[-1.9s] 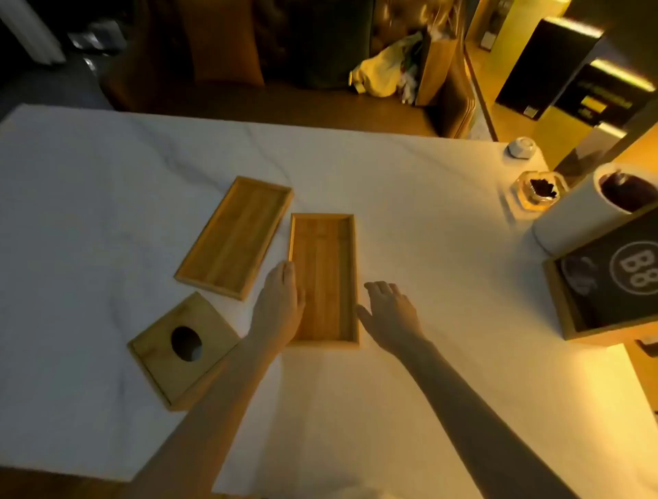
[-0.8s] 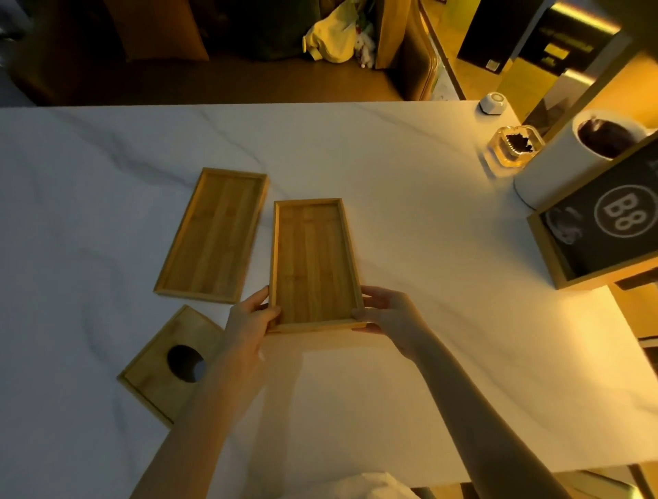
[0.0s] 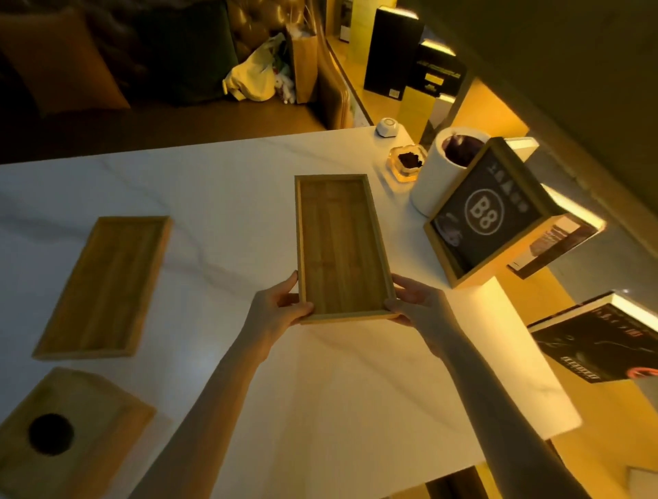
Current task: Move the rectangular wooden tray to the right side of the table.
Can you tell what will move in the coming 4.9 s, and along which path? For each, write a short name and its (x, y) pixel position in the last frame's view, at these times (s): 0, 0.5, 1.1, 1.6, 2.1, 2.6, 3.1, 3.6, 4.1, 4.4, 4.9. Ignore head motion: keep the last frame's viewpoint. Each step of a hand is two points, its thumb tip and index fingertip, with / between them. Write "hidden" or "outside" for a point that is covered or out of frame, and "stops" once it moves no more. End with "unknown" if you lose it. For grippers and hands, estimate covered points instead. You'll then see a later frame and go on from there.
rectangular wooden tray: (339, 245) (389, 238) (391, 233) (392, 237) (393, 236) (398, 236) stops
left hand: (312, 301)/(304, 270) (368, 276)/(360, 253) (369, 267)/(361, 249) (374, 276)/(370, 277) (379, 289)/(365, 272) (385, 300)/(373, 273) (396, 302)/(382, 275) (397, 304)/(385, 274) (396, 300)/(385, 274) (364, 280)/(358, 280) (154, 260)/(153, 270)
right hand: (385, 299)/(385, 275) (429, 280)/(427, 264) (426, 272)/(428, 258) (434, 277)/(431, 265) (416, 305)/(422, 277) (423, 309)/(430, 281) (433, 307)/(440, 279) (437, 307)/(440, 279) (429, 305)/(435, 279) (408, 269)/(408, 271) (253, 248)/(259, 248)

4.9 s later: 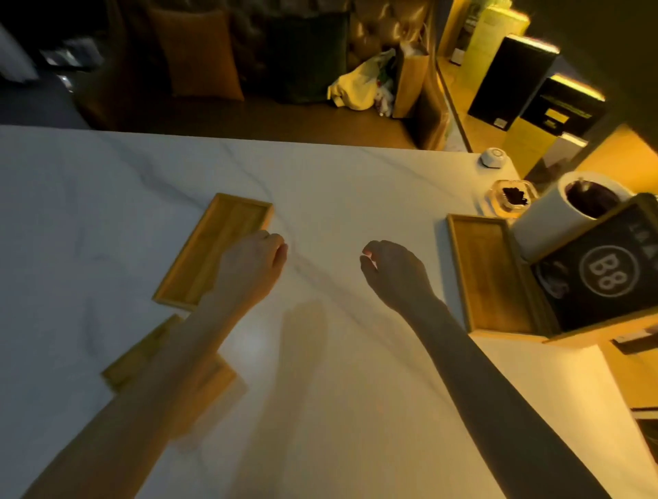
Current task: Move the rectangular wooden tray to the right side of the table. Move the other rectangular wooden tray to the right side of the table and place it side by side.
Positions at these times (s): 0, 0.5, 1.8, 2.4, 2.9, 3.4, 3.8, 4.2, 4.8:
rectangular wooden tray: (211, 249) (211, 249) (253, 229) (384, 228) (422, 259) (423, 263) (420, 265) (419, 265) (424, 265)
left hand: (286, 244)/(277, 251) (169, 269)/(166, 246) (200, 262)/(205, 251) (344, 263)/(346, 257) (391, 290)/(408, 285) (394, 294)/(391, 282) (390, 298)/(386, 288) (389, 301)/(383, 289) (408, 331)/(386, 296)
right hand: (366, 253)/(367, 253) (237, 283)/(250, 262) (270, 287)/(276, 276) (414, 291)/(412, 279) (453, 312)/(449, 304) (456, 314)/(454, 306) (454, 312)/(452, 315) (451, 316)/(451, 315) (440, 343)/(451, 310)

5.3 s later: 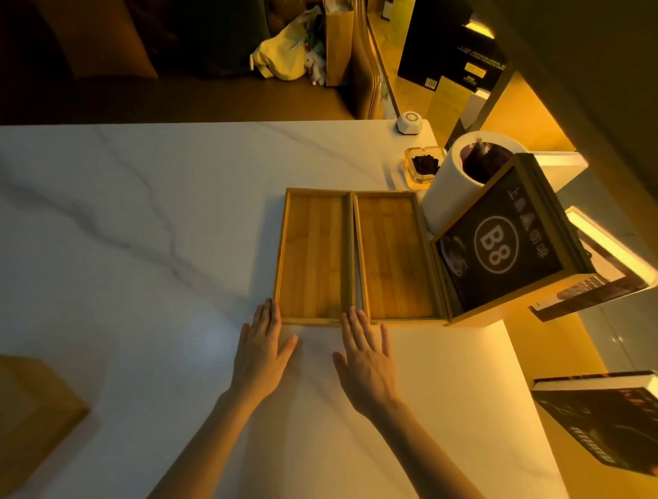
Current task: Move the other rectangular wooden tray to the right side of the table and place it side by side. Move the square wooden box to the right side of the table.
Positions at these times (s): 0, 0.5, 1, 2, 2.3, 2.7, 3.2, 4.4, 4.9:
square wooden box with oval hole: (31, 415) (31, 415) (31, 415) (31, 415) (31, 415) (31, 415) (37, 406) (404, 371) (439, 377)
left hand: (300, 334)/(273, 299) (309, 341)/(281, 303) (306, 341)/(283, 304) (170, 316)/(155, 351) outside outside outside (360, 362)/(357, 377) (407, 368)/(401, 368)
right hand: (330, 358)/(344, 327) (342, 354)/(355, 318) (344, 347)/(354, 308) (249, 295)/(267, 302) (71, 332)/(105, 338) outside/(51, 373) outside/(39, 413) (448, 399)/(452, 385) (487, 397)/(489, 395)

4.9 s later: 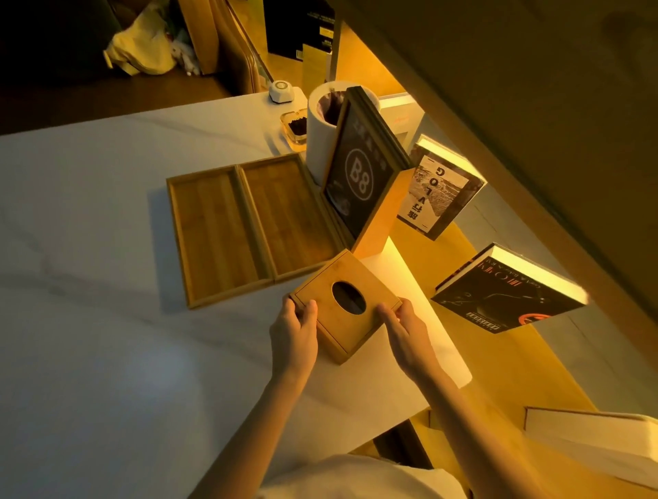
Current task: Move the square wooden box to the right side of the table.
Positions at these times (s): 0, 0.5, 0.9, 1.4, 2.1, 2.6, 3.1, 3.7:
square wooden box with oval hole: (347, 303) (345, 301) (345, 300) (345, 300) (372, 286) (390, 276) stops
left hand: (308, 299)/(306, 303) (322, 313)/(293, 286) (311, 300)/(291, 272) (311, 301)/(315, 299) (339, 286)/(342, 297) (360, 278)/(361, 295) (363, 272)/(362, 285) (350, 248)/(349, 252)
right hand: (378, 300)/(382, 300) (388, 292)/(384, 281) (384, 305)/(379, 296) (382, 312)/(374, 301) (410, 295)/(401, 287) (429, 283)/(421, 275) (429, 277)/(424, 270) (396, 258)/(394, 247)

